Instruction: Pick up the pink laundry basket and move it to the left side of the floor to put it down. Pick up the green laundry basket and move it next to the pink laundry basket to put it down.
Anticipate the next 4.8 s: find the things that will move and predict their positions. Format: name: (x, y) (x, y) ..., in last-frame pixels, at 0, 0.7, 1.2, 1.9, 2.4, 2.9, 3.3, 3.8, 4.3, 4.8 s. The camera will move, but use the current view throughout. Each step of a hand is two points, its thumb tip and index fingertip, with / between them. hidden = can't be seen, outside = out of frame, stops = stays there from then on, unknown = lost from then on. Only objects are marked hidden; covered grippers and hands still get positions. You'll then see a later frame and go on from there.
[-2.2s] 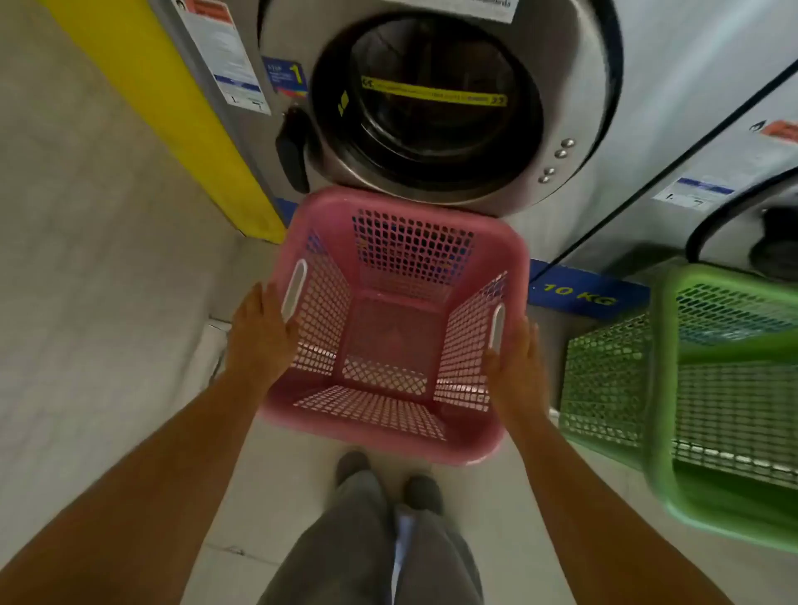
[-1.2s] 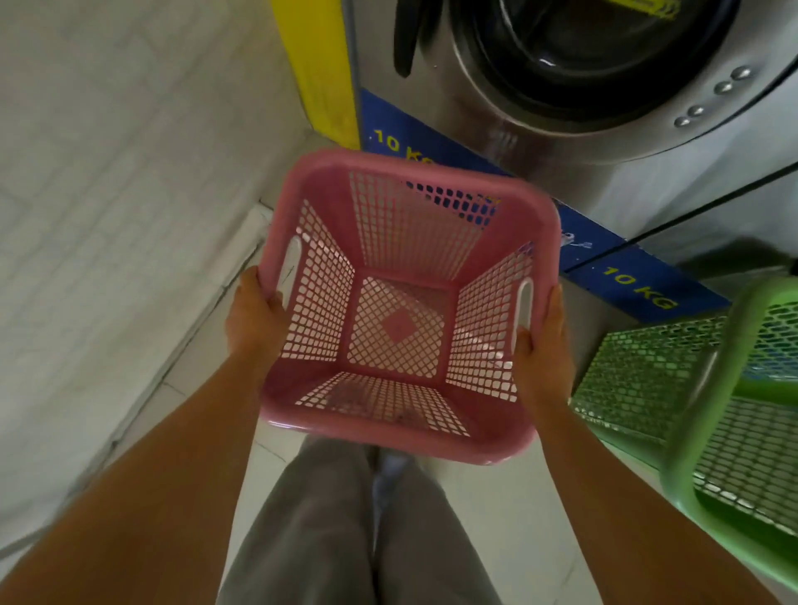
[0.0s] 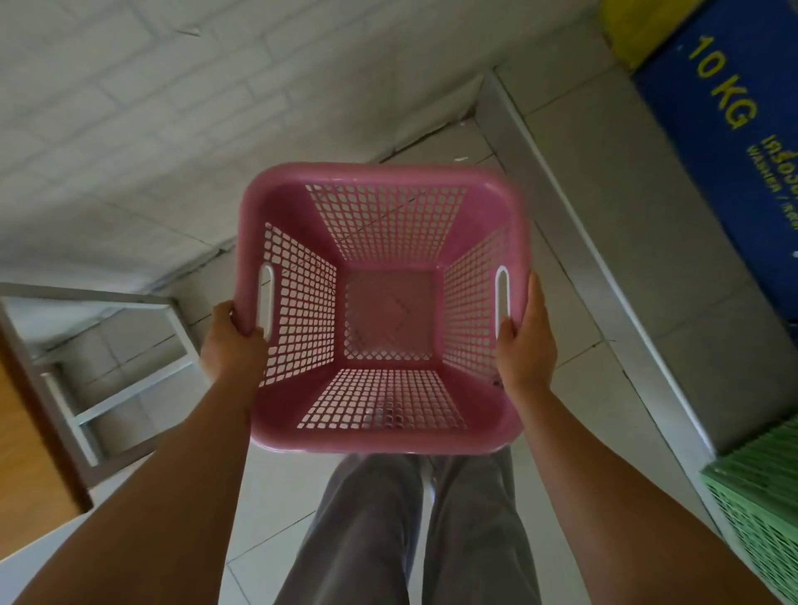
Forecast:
pink plastic laundry basket: (387, 309) (369, 293) stops
green plastic laundry basket: (763, 499) (763, 499) (763, 499) (763, 499) outside (783, 486) (789, 501) (707, 520) (604, 501) (580, 465)
left hand: (251, 330)/(241, 310) (330, 384)/(305, 343) (652, 596)/(628, 525) outside outside outside outside outside (654, 587)/(713, 540) (558, 506)/(593, 462)
right hand: (507, 313)/(539, 275) (541, 417)/(572, 375) outside outside outside outside outside outside outside outside

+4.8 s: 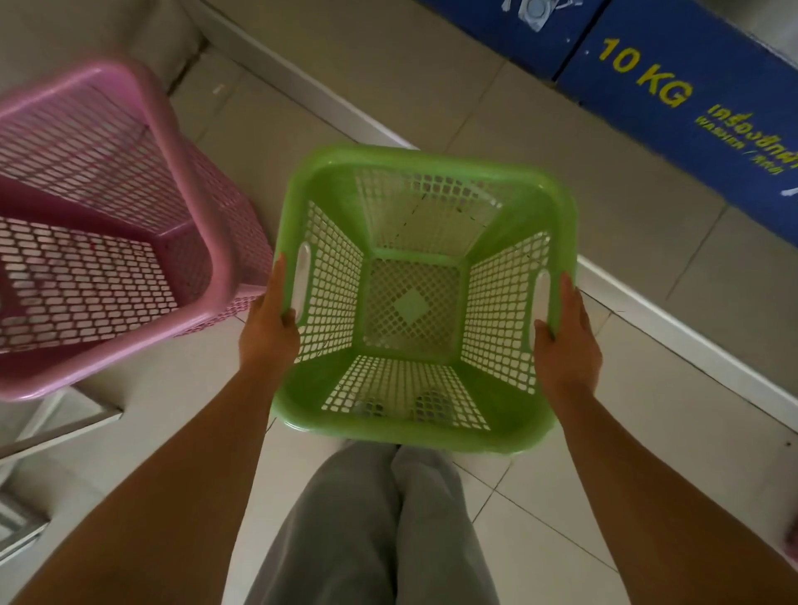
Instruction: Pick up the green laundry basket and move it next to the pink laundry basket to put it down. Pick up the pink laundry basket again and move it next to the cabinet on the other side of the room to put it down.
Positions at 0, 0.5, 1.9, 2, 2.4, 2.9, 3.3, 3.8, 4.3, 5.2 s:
pink plastic laundry basket: (125, 237) (125, 237) (183, 248) (185, 249) (177, 280) (116, 402) (77, 595) outside outside outside
left hand: (287, 314)/(281, 254) (310, 331)/(279, 299) outside outside outside outside outside outside outside outside
right hand: (545, 323)/(572, 273) (513, 353)/(548, 309) (159, 199)/(181, 147) (174, 200)/(191, 149) (166, 235)/(175, 180) (55, 416)/outside outside outside outside outside

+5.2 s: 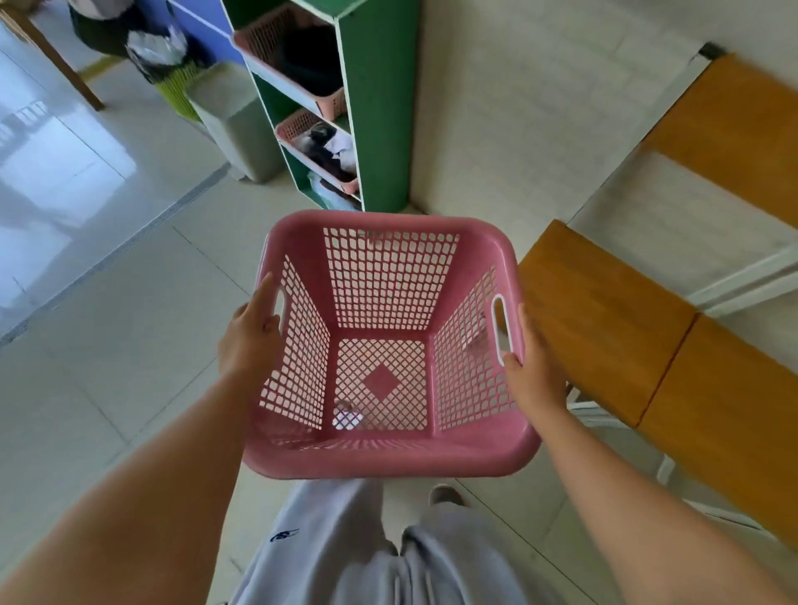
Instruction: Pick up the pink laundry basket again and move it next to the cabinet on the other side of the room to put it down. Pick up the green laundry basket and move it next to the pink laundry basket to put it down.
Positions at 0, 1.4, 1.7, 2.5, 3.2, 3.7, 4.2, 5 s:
pink plastic laundry basket: (385, 355) (430, 201) (433, 205) (437, 202) (444, 203) stops
left hand: (272, 314)/(272, 271) (379, 158)/(395, 139) (383, 166)/(402, 146) (397, 178)/(403, 153) (441, 195)/(453, 186) (576, 355)/(590, 344) outside outside
right hand: (504, 345)/(527, 303) (482, 248)/(507, 230) (484, 253)/(506, 238) (473, 240)/(498, 231) (490, 310)/(522, 312) (580, 543)/(611, 563) outside outside

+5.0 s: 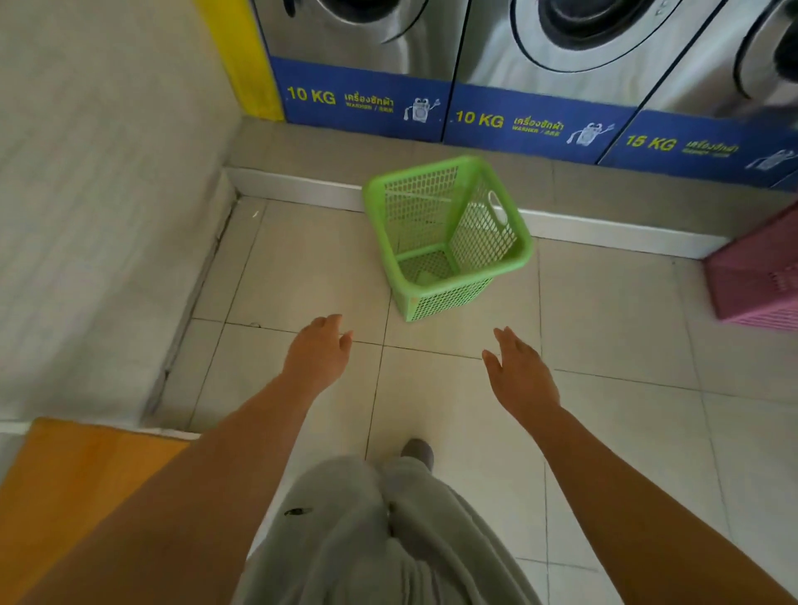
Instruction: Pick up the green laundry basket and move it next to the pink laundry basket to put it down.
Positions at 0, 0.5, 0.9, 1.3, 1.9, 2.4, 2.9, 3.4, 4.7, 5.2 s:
green plastic laundry basket: (443, 240) (443, 240) (443, 240) (440, 236) (441, 238) (427, 254) (407, 407) outside hidden hidden
left hand: (348, 332)/(337, 315) (395, 216)/(381, 208) (403, 198)/(384, 192) (405, 221)/(378, 216) (389, 235)/(373, 226) (369, 279)/(343, 272) (377, 561)/(331, 581) outside unknown
right hand: (487, 352)/(499, 330) (512, 223)/(522, 214) (510, 195)/(519, 182) (502, 200)/(510, 181) (505, 194)/(508, 168) (497, 186)/(490, 151) (450, 288)/(423, 251) (329, 528)/(265, 525) unknown

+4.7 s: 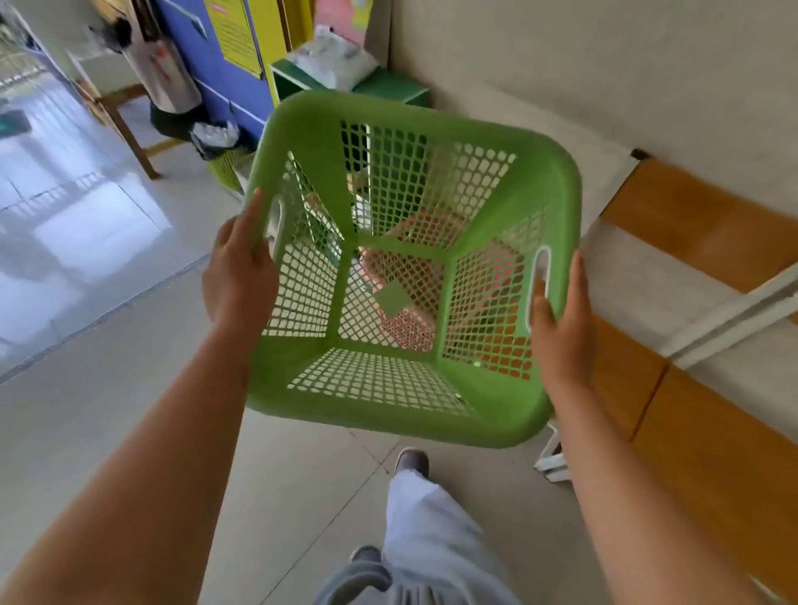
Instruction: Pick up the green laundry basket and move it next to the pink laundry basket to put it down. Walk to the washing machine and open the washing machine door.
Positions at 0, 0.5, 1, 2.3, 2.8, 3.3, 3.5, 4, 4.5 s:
green plastic laundry basket: (405, 277) (445, 178) (447, 185) (444, 238) (458, 241) (458, 241) (458, 241) hidden hidden
left hand: (255, 240)/(255, 191) (356, 134)/(362, 97) (390, 155)/(404, 132) (410, 227)/(416, 207) (470, 251)/(479, 238) (599, 376)/(615, 369) (660, 440)/(666, 440) outside outside
right hand: (543, 290)/(581, 251) (547, 222)/(583, 194) (518, 224)/(548, 207) (473, 278)/(494, 276) (535, 335)/(566, 338) (631, 542)/(669, 579) outside outside outside

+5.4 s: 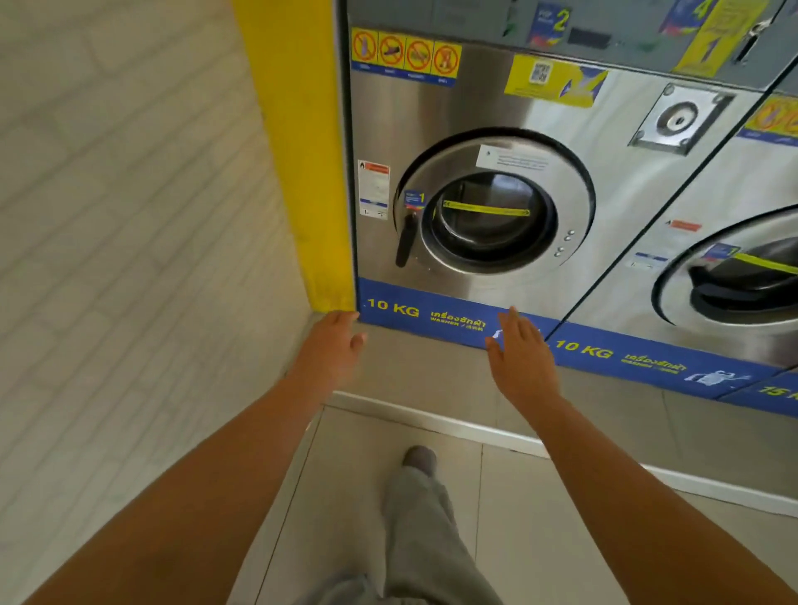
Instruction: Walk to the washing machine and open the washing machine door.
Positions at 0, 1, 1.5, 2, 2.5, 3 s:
round steel and glass washing machine door: (489, 212) (484, 224) (493, 247) (522, 297) (581, 319) (590, 319)
left hand: (359, 333)/(354, 315) (458, 180)/(442, 143) (448, 213)/(450, 183) (488, 261)/(503, 228) (576, 302)/(593, 267) (591, 278)/(595, 239)
right hand: (493, 340)/(505, 315) (502, 174)/(518, 142) (499, 180)/(528, 160) (540, 225)/(575, 202) (649, 270)/(665, 244) (679, 267)/(703, 241)

